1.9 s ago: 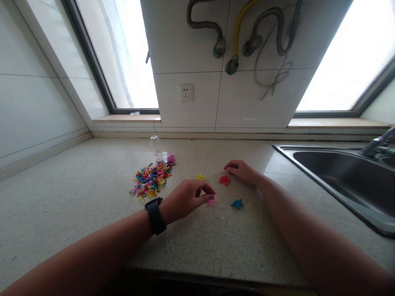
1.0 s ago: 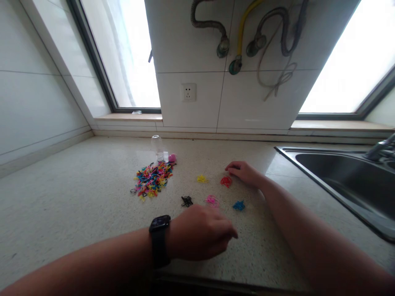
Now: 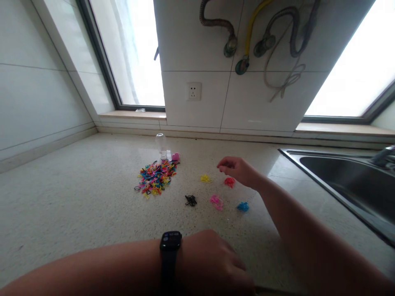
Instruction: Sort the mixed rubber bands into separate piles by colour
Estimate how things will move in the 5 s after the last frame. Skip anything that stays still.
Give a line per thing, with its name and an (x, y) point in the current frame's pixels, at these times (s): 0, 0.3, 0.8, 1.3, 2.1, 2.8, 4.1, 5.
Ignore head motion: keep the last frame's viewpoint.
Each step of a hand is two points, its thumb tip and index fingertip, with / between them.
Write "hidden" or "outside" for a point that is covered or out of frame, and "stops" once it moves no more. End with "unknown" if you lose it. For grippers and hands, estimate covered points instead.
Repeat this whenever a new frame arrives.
blue rubber band: hidden hidden (169, 180) (181, 175) (235, 189) (242, 201) (239, 201) (238, 201)
right hand: (219, 168)/(217, 170) (181, 182)/(178, 182) (172, 181)/(172, 181) (185, 173)/(185, 174) (238, 186)/(237, 187) (243, 199)/(245, 202) (244, 199)/(241, 202) (244, 200)/(235, 196)

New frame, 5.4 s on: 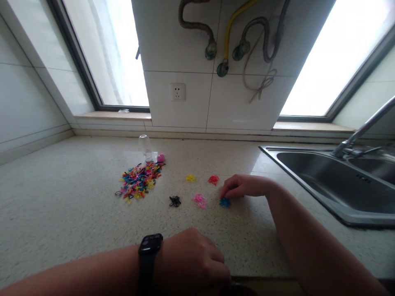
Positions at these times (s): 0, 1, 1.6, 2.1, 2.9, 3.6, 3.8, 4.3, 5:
black rubber band: hidden hidden hidden hidden (144, 170) (170, 177) (177, 190) (172, 198) hidden
left hand: (222, 292)/(223, 288) (166, 164)/(169, 164) (144, 169)/(147, 168) (143, 166)/(142, 166) (143, 169)/(143, 169) (167, 174)/(168, 176) (173, 187)/(175, 189) (169, 197)/(169, 200) (213, 286)/(207, 278)
right hand: (227, 199)/(220, 199) (223, 180)/(222, 184) stops

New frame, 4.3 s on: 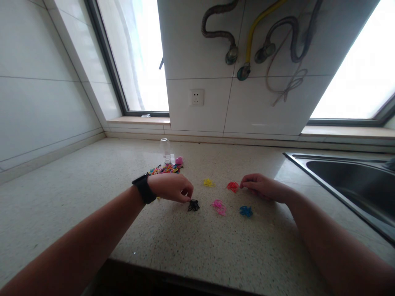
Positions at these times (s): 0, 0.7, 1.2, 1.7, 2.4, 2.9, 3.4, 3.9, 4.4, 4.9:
red rubber band: hidden hidden hidden hidden hidden (180, 175) (179, 174) (178, 170) (225, 162) (236, 182)
left hand: (189, 200)/(188, 203) outside/(231, 290) outside outside outside outside outside outside outside outside
right hand: (242, 186)/(241, 189) (242, 186)/(241, 189) (242, 186)/(242, 190) (231, 184)/(231, 187) (180, 177)/(181, 176) (181, 177)/(181, 177) (180, 175)/(181, 175) (181, 169)/(183, 170) (228, 163)/(229, 169) (238, 182)/(240, 187)

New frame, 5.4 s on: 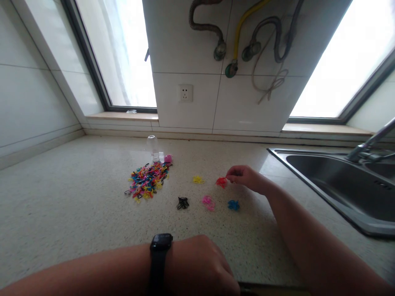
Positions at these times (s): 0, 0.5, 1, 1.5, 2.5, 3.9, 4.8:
yellow rubber band: hidden hidden hidden hidden (168, 172) (206, 178) (198, 181)
left hand: outside outside outside (211, 216)/(203, 217) (168, 173)/(167, 172) (204, 175)/(205, 183) (197, 182)/(195, 182)

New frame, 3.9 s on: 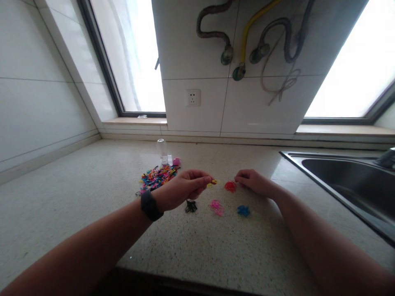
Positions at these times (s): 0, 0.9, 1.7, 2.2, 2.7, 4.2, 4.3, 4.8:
yellow rubber band: (214, 182) (206, 185) (204, 183) hidden hidden hidden hidden hidden
left hand: (212, 179)/(213, 186) (205, 186)/(203, 186) (202, 181)/(201, 184) (250, 289)/(245, 282) outside outside outside outside
right hand: (234, 179)/(237, 184) (233, 181)/(235, 185) (233, 180)/(235, 185) (234, 180)/(237, 185) (234, 180)/(237, 185) (167, 184)/(169, 185) (167, 184)/(168, 185) (168, 177)/(170, 180)

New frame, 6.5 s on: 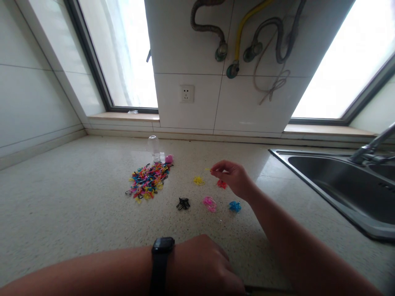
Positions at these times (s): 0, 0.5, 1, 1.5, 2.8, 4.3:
yellow rubber band: (208, 170) (203, 179) (200, 180) hidden hidden hidden
left hand: outside outside outside outside outside (154, 165)/(155, 164)
right hand: (211, 173)/(212, 172) (207, 181)/(206, 181) (207, 185)/(200, 182) (214, 177)/(208, 176) (228, 170)/(219, 168) (229, 170)/(224, 171)

